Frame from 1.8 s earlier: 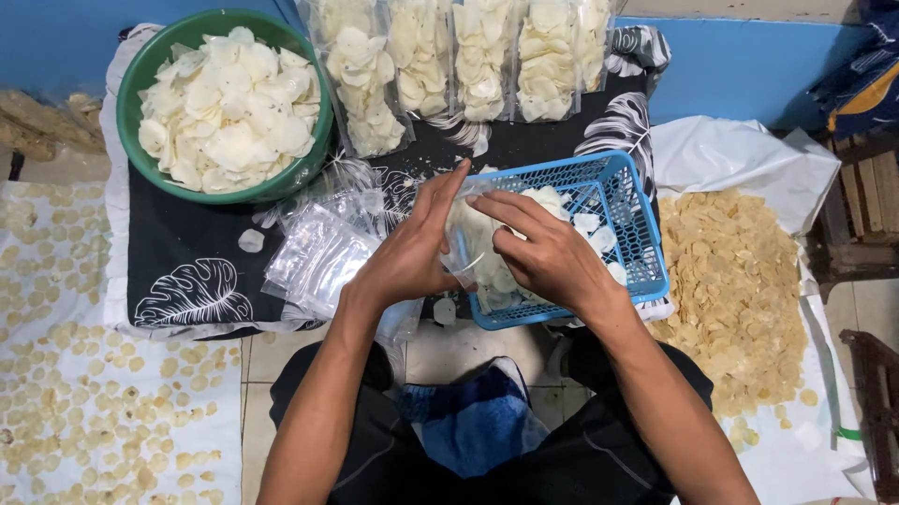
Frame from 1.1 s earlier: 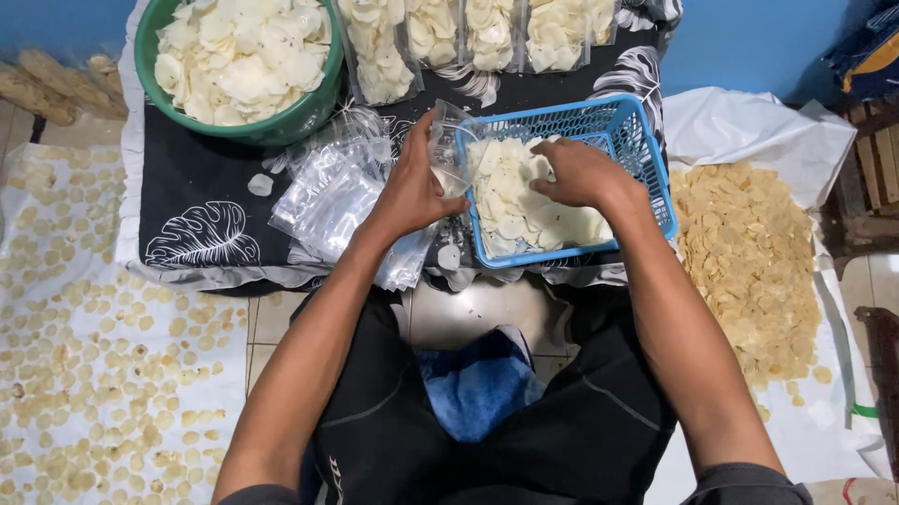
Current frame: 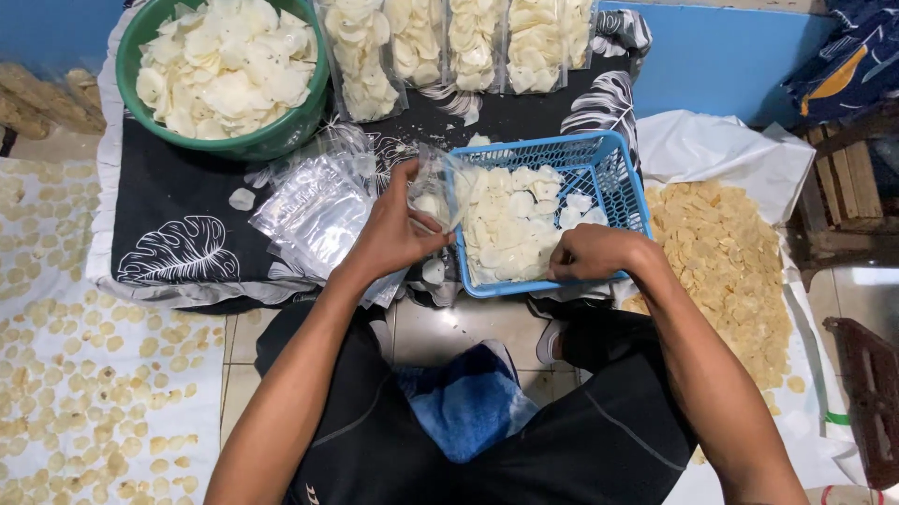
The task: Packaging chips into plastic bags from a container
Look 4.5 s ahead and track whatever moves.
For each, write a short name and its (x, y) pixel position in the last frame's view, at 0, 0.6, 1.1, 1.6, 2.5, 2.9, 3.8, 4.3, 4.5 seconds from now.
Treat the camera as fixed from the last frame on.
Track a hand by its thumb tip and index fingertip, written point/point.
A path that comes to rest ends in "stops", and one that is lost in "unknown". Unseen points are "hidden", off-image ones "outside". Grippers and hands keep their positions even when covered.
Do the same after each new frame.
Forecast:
clear plastic bag: (437, 194) (452, 212) (453, 210) (452, 208) (446, 188) (452, 195) (444, 193) stops
white chip: hidden hidden hidden (507, 195) (503, 152) (493, 152) (486, 139) hidden hidden
left hand: (447, 238)/(419, 165) (443, 247)/(434, 175) (447, 245)/(435, 175) (447, 244)/(430, 171) (445, 222)/(427, 152) (468, 233)/(427, 161) (472, 228)/(418, 156) (455, 231)/(412, 164) (455, 229)/(415, 164)
right hand: (549, 273)/(559, 279) (517, 249)/(520, 227) (517, 243)/(520, 231) (508, 203)/(511, 195) (517, 162)/(521, 155) (513, 149)/(508, 138) (504, 153)/(495, 141) (531, 203)/(528, 186) (521, 206)/(517, 187)

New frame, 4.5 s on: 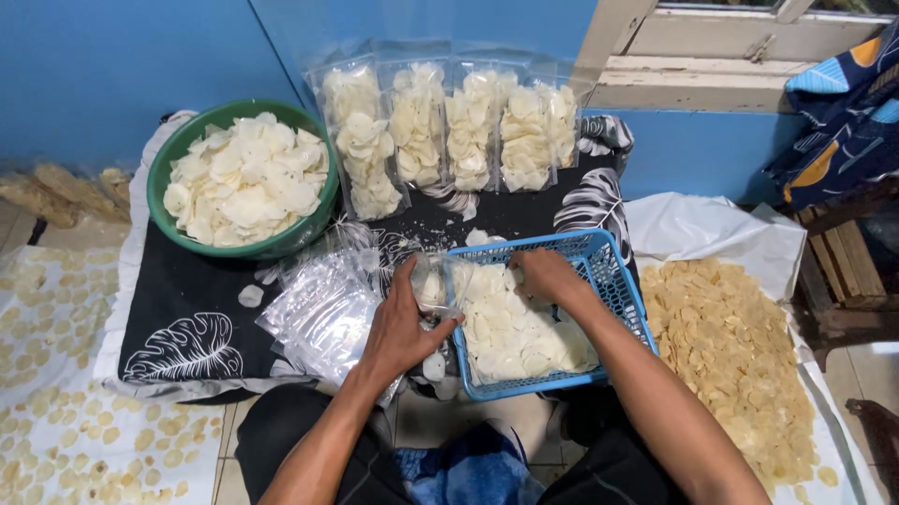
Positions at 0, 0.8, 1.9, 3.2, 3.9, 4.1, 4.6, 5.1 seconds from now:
clear plastic bag: (441, 285) (442, 285) (446, 283) (429, 313) (426, 312) (429, 317) (438, 310) (441, 309)
left hand: (453, 319)/(416, 259) (454, 317)/(416, 258) (455, 317)/(420, 254) (461, 334)/(409, 293) (454, 329)/(406, 288) (458, 331)/(408, 293) (460, 325)/(419, 285) (460, 328)/(423, 286)
right hand: (519, 288)/(514, 269) (495, 285)/(492, 274) (473, 259)/(466, 251) (510, 325)/(510, 281) (522, 323)/(514, 301) (516, 320)/(513, 304) (501, 328)/(489, 312) (500, 331)/(487, 316)

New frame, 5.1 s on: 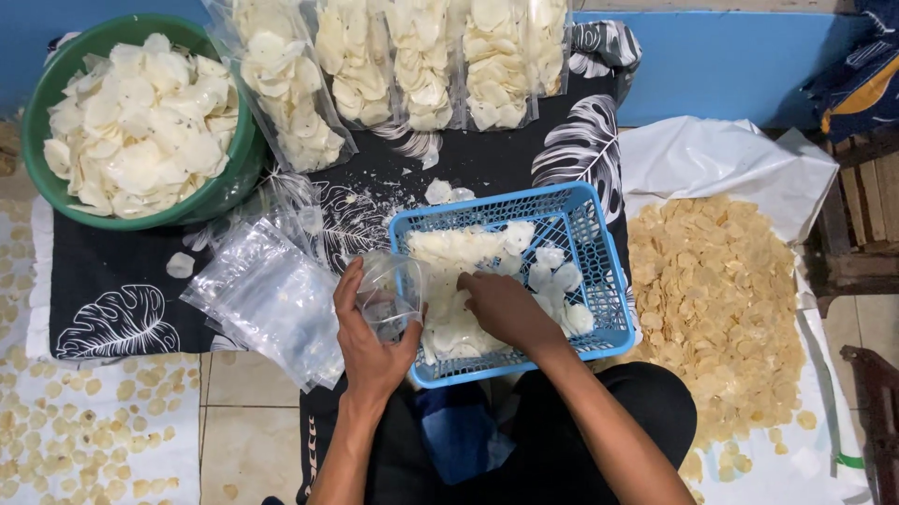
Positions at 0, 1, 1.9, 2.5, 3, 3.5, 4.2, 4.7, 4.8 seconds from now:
clear plastic bag: (389, 295) (409, 300) (391, 318) (402, 314) (407, 308) (407, 314) (391, 323) stops
white chip: hidden hidden hidden hidden hidden hidden (483, 305) (436, 361) (437, 362)
left hand: (416, 312)/(363, 271) (429, 321)/(371, 275) (423, 331)/(357, 294) (428, 327)/(370, 289) (430, 320)/(371, 273) (432, 328)/(374, 283) (421, 343)/(355, 286) stops
right hand: (472, 301)/(459, 281) (477, 307)/(465, 289) (485, 296)/(479, 273) (480, 301)/(472, 281) (482, 305)/(468, 279) (484, 299)/(474, 274) (495, 302)/(493, 289) (415, 340)/(400, 338) (415, 340)/(399, 334)

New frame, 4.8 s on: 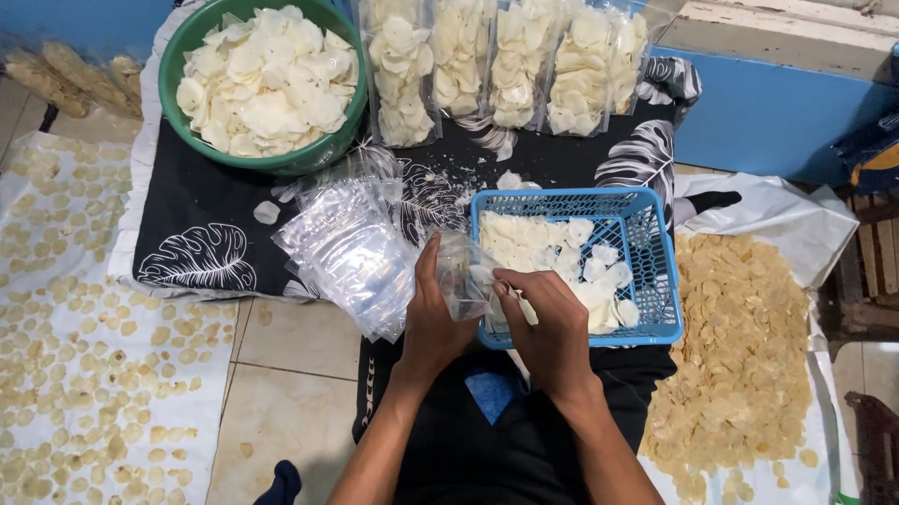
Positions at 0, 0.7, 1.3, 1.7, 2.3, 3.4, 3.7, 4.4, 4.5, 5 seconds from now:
white chip: (520, 304) (494, 283) hidden hidden hidden hidden hidden hidden hidden hidden
white chip: hidden hidden hidden hidden (517, 270) (539, 269) (493, 282) (477, 283) (475, 282) hidden
right hand: (500, 285)/(490, 275) (489, 285)/(497, 271) (514, 301)/(520, 271) (518, 269)/(516, 265) (527, 277)/(524, 272) (555, 274)/(551, 269) (507, 287)/(513, 277) (492, 291)/(492, 292) stops

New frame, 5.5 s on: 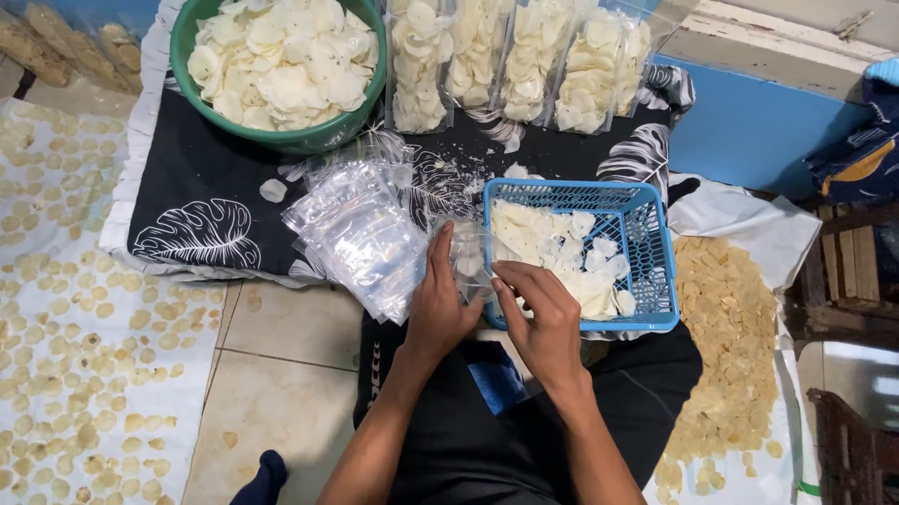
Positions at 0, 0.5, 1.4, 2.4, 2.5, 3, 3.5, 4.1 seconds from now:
clear plastic bag: (475, 261) (470, 262) (477, 250) stops
left hand: (483, 290)/(452, 224) (481, 284)/(441, 224) (485, 277)/(456, 210) (491, 284)/(464, 206) (488, 286)/(462, 205) (494, 274)/(461, 207) (495, 274)/(455, 209) (489, 283)/(455, 210)
right hand: (498, 274)/(491, 269) (591, 296)/(586, 287) (637, 268)/(645, 263) (694, 311)/(675, 311) (699, 312)/(673, 310) (694, 304)/(674, 303) (669, 294)/(666, 310) (650, 306)/(667, 313)

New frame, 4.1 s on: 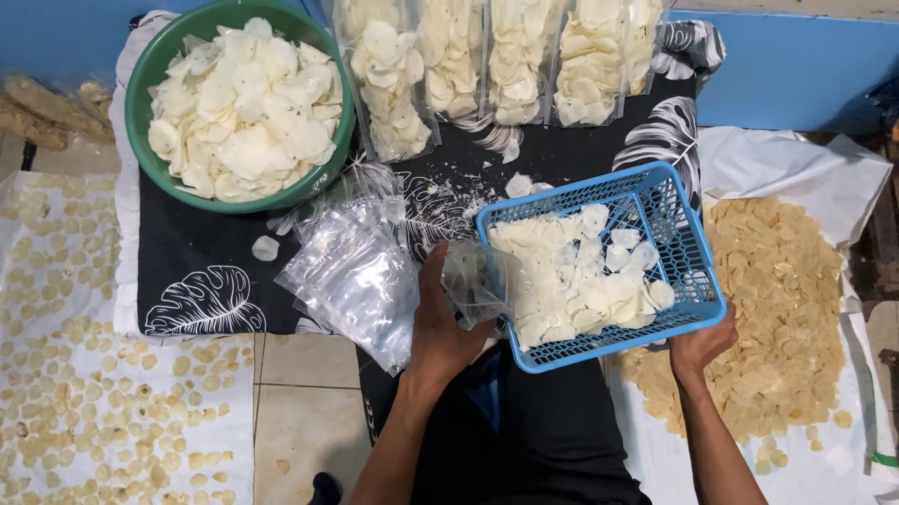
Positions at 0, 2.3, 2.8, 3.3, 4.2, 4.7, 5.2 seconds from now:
clear plastic bag: (478, 282) (462, 276) (475, 274) (457, 280) (455, 275) (445, 267) (454, 275)
blue plastic basket: (600, 267) (597, 262) (597, 262) (597, 262) (581, 268) (579, 261) (584, 259)
left hand: (492, 317)/(442, 248) (487, 298)/(438, 239) (495, 304)/(448, 241) (489, 303)/(429, 238) (486, 298)/(421, 241) (472, 295)/(410, 231) (482, 292)/(417, 243)

